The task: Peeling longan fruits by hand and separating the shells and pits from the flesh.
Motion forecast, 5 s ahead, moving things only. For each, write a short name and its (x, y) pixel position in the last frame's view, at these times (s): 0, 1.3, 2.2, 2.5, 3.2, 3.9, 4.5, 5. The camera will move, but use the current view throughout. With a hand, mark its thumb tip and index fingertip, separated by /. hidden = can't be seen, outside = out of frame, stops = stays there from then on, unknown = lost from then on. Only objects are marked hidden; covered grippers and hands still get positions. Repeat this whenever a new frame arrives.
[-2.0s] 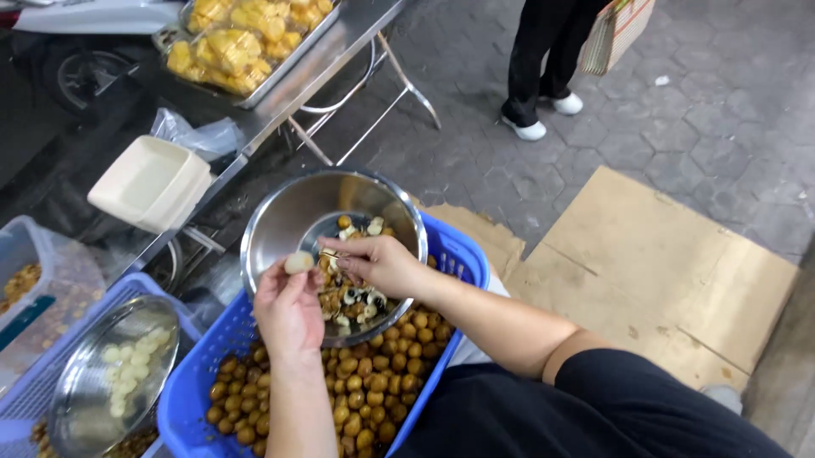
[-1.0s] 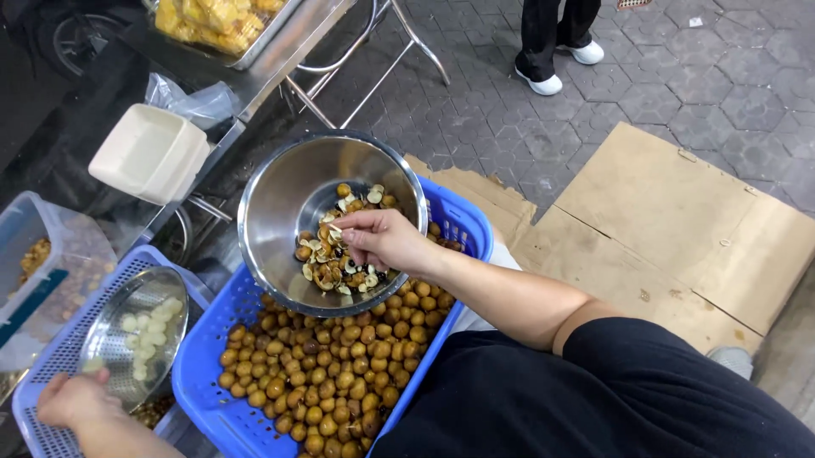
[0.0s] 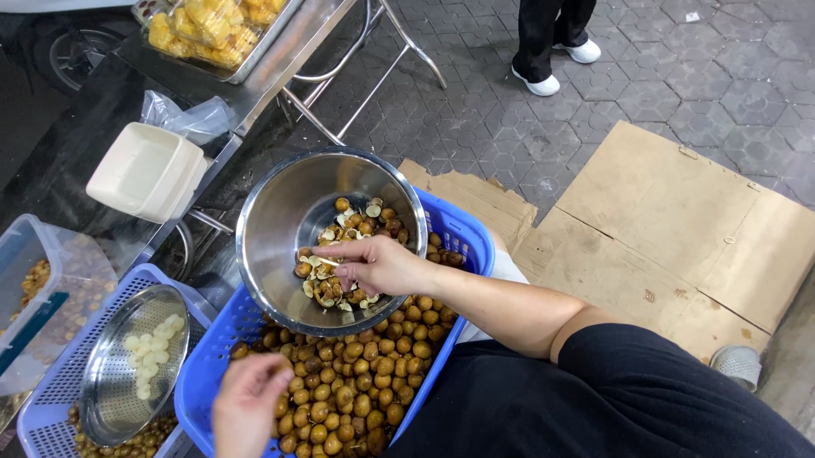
thin pitting stick: (329, 262) (311, 265) (320, 237) (311, 247) (399, 243) (398, 235) hidden hidden
longan fruit: hidden (289, 268) (286, 244) (294, 246) stops
left hand: (288, 374)/(281, 357) (306, 270)/(283, 261) (289, 258)/(271, 235) (301, 258)/(283, 242) (308, 256)/(298, 237) (312, 259)/(295, 237) (297, 252)/(295, 239) (306, 254)/(294, 237)
right hand: (337, 271)/(312, 250) (320, 272)/(297, 255) (329, 244)/(312, 231) (321, 253)/(305, 242) (322, 250)/(314, 249) (317, 250)/(315, 240) (313, 244)/(312, 235) (312, 249)/(303, 234)

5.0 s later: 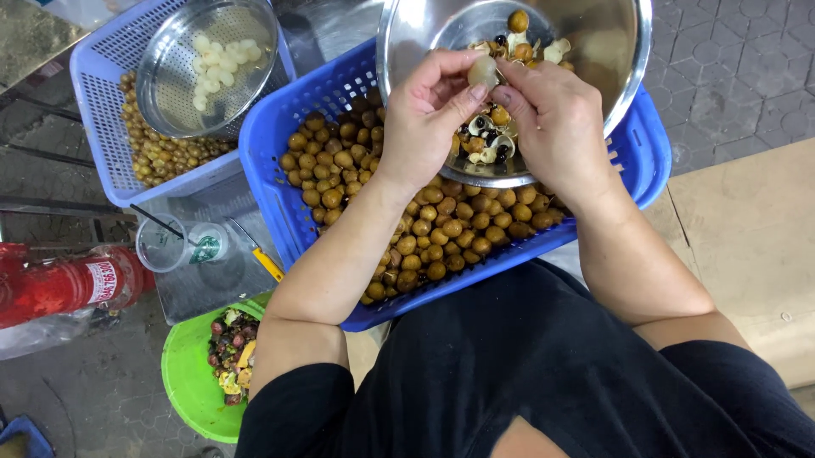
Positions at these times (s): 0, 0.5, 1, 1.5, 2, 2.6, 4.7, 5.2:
longan fruit: (483, 73) (496, 100) (491, 87) (478, 92) (479, 100) (486, 79) hidden hidden
left hand: (482, 90)/(481, 58) (490, 118)/(504, 95) (489, 113)/(489, 68) (464, 96)/(474, 78) (465, 106)/(471, 83) (475, 82)/(477, 79) unknown
right hand: (497, 89)/(502, 62) (511, 110)/(503, 120) (512, 118)/(506, 68) (503, 127)/(500, 70) (494, 128)/(489, 77) (510, 97)/(493, 70) (523, 87)/(519, 106) (482, 113)/(469, 76)

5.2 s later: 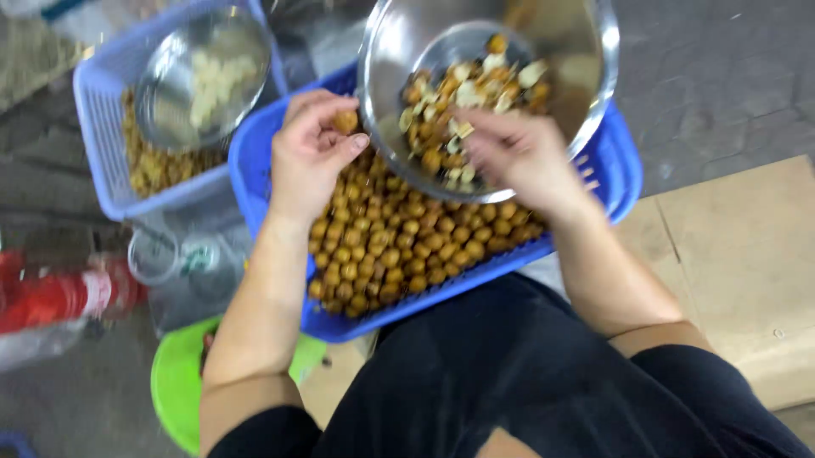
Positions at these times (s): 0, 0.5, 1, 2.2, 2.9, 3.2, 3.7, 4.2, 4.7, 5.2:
thin pitting stick: (461, 132) (472, 120) (483, 106) hidden (471, 121) (588, 194) (598, 168) (538, 142) (480, 116) (476, 114)
longan fruit: (345, 122) (443, 110) (449, 111) (460, 121) (459, 108) (458, 127) (463, 137) (452, 97) (447, 92) (452, 98)
left hand: (367, 148)/(356, 109) (457, 130)/(452, 86) (450, 129)/(455, 92) (460, 134)/(468, 117) (456, 118)/(457, 92) (451, 121)/(455, 116) (463, 138)/(466, 127) (438, 102)/(446, 82) (440, 109)/(441, 74) (444, 116)/(447, 83)
right hand: (471, 144)/(460, 111) (471, 145)/(459, 109) (493, 117)/(486, 82) (484, 125)/(477, 95) (477, 131)/(468, 109) (475, 146)/(479, 133) (467, 164)/(482, 149) (462, 130)/(477, 103) (483, 129)/(478, 86) (474, 126)/(468, 88)

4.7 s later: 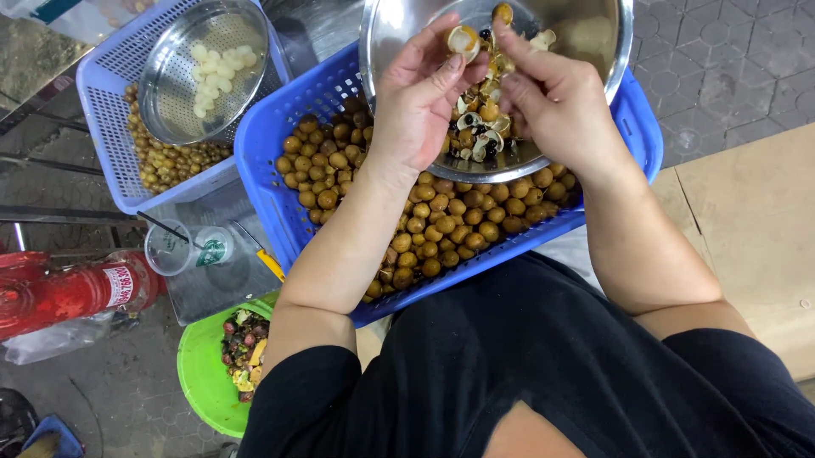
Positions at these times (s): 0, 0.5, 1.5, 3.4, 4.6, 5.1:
thin pitting stick: (502, 66) (498, 65) (496, 99) (471, 84) (537, 43) (484, 78)
longan fruit: (463, 42) (470, 48) (476, 102) hidden hidden hidden
left hand: (456, 63)/(456, 21) (462, 69)/(464, 31) (463, 100)/(475, 56) (335, 119)/(331, 116) (470, 94)/(483, 57) (457, 72)/(464, 56)
right hand: (506, 81)/(499, 31) (496, 79)/(489, 35) (504, 117)/(481, 78) (476, 97)/(461, 64) (533, 62)/(532, 18) (489, 93)/(475, 49)

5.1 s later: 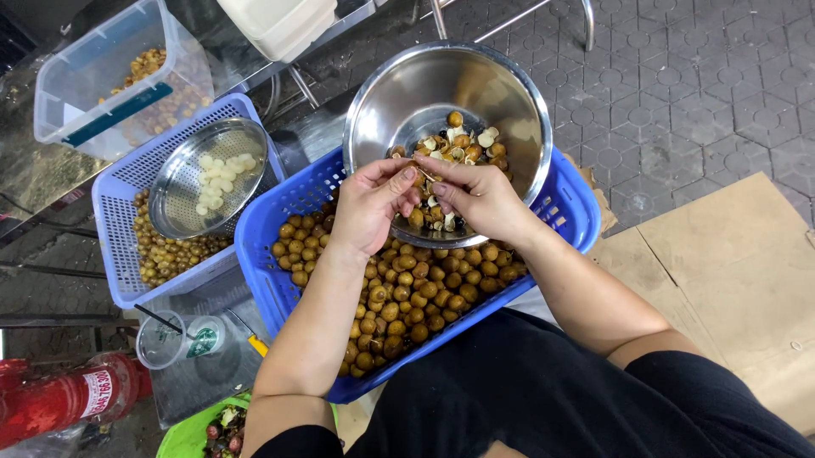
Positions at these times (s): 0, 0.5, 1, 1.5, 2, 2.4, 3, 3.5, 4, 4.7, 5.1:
thin pitting stick: (428, 177) (431, 186) (432, 186) (431, 182) (430, 178) (430, 181) hidden hidden (432, 173) (433, 178) (473, 238)
longan fruit: (415, 178) (414, 177) (415, 177) (419, 185) (409, 167) (414, 172) (411, 179) (423, 178) (408, 162) (417, 185) (338, 174)
left hand: (406, 174)/(411, 162) (413, 183)/(418, 170) (408, 180)/(413, 166) (418, 193)/(421, 180) (403, 178)/(403, 156) (412, 183)/(408, 159) (410, 184)/(410, 170) (420, 188)/(420, 173) (411, 175)/(404, 150) (411, 195)/(401, 150) (342, 171)/(337, 159)
right hand: (433, 187)/(418, 157) (436, 192)/(421, 167) (442, 196)/(423, 161) (445, 191)/(429, 168) (439, 187)/(425, 162) (439, 190)/(423, 172) (430, 198)/(423, 186) (430, 192)/(429, 189) (437, 182)/(423, 144) (437, 184)/(425, 163) (451, 170)/(441, 145)

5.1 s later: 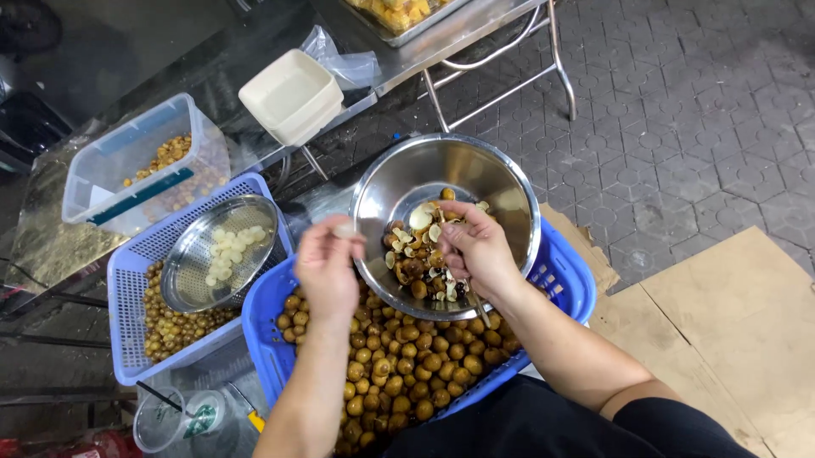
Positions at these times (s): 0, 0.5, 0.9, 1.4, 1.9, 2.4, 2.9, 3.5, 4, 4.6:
thin pitting stick: (469, 288) (469, 288) (466, 286) (413, 238) (400, 252) (423, 234) (423, 213) (422, 218) (433, 219) (433, 219)
longan fruit: hidden hidden hidden hidden (355, 250) (404, 218) (393, 207) (401, 209) (405, 205) (411, 229)
left hand: (347, 228)/(344, 218) (294, 261)/(296, 253) (392, 355)/(392, 324) (399, 349)/(398, 326) (359, 260)/(350, 238) (411, 231)/(401, 208) (397, 219)/(385, 192) (413, 217)/(398, 199) (403, 218)/(399, 198) (409, 240)/(413, 224)
right hand: (445, 225)/(436, 204) (443, 226)/(435, 198) (435, 232)/(423, 213) (419, 251)/(407, 220) (409, 264)/(391, 237) (427, 247)/(415, 216) (431, 221)/(416, 196) (423, 230)/(413, 204) (438, 222)/(433, 185) (452, 203)/(441, 189)

